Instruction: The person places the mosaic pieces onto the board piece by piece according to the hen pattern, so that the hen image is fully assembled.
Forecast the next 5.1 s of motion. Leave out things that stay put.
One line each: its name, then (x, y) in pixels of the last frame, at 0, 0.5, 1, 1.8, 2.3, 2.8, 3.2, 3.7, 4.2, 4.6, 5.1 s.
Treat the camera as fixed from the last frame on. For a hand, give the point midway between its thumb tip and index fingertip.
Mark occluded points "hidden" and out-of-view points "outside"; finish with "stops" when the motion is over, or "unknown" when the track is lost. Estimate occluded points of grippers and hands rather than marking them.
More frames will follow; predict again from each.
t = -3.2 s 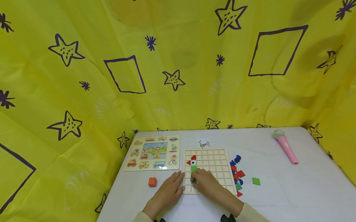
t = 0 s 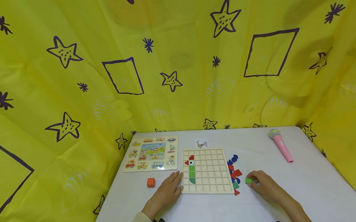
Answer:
light green square tile: (249, 181) (228, 175) (205, 176) (199, 180) stops
dark green quarter-circle tile: (236, 186) (236, 186) (236, 186) (236, 186) (236, 186) (236, 186) (235, 184) (237, 185) (242, 185) stops
right hand: (250, 181) (229, 177) (206, 178) (200, 183) (204, 183) (233, 178) (237, 184) (239, 188) stops

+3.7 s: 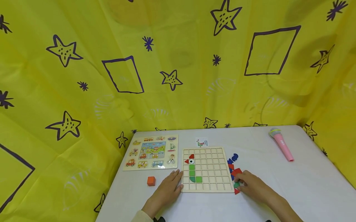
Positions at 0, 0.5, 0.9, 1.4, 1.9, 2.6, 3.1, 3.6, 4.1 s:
dark green quarter-circle tile: (237, 184) (242, 184) (244, 185) (242, 183) (230, 177) (206, 178) (207, 179) (205, 179) (204, 179)
right hand: (239, 187) (242, 186) (244, 187) (241, 187) (230, 180) (206, 181) stops

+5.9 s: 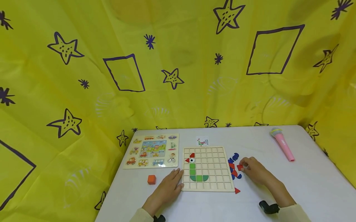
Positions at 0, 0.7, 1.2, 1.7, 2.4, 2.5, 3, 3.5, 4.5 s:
red quarter-circle tile: (235, 174) (237, 169) (239, 169) (238, 170) (238, 167) (238, 167) (238, 169) (235, 166) (200, 170)
right hand: (244, 168) (238, 172) (239, 171) (239, 171) (239, 171) (239, 170) (240, 171) (236, 169) (200, 175)

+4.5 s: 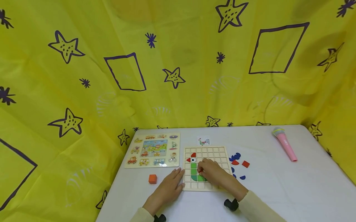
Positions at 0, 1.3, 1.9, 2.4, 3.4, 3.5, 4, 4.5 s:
red square tile: (246, 164) (246, 164) (246, 163) (243, 164) (217, 167) (214, 168) (207, 171) (207, 172)
right hand: (202, 175) (209, 172) (246, 163) (245, 166) (219, 169) (215, 170) (209, 173) (209, 173)

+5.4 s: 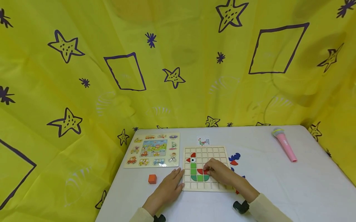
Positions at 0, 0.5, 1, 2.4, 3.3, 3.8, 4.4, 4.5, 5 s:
red quarter-circle tile: (234, 163) (234, 163) hidden (237, 164) (222, 169) (214, 172) stops
right hand: (208, 173) (213, 169) (232, 162) (238, 167) (222, 172) (215, 176) stops

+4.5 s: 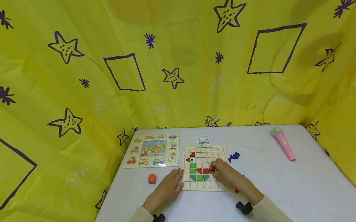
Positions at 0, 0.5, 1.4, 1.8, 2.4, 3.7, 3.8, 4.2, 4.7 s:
red triangle tile: (237, 191) (237, 191) (237, 191) (238, 190) (241, 188) (243, 186) stops
right hand: (214, 174) (216, 173) (239, 178) (239, 191) (243, 191) (243, 189) stops

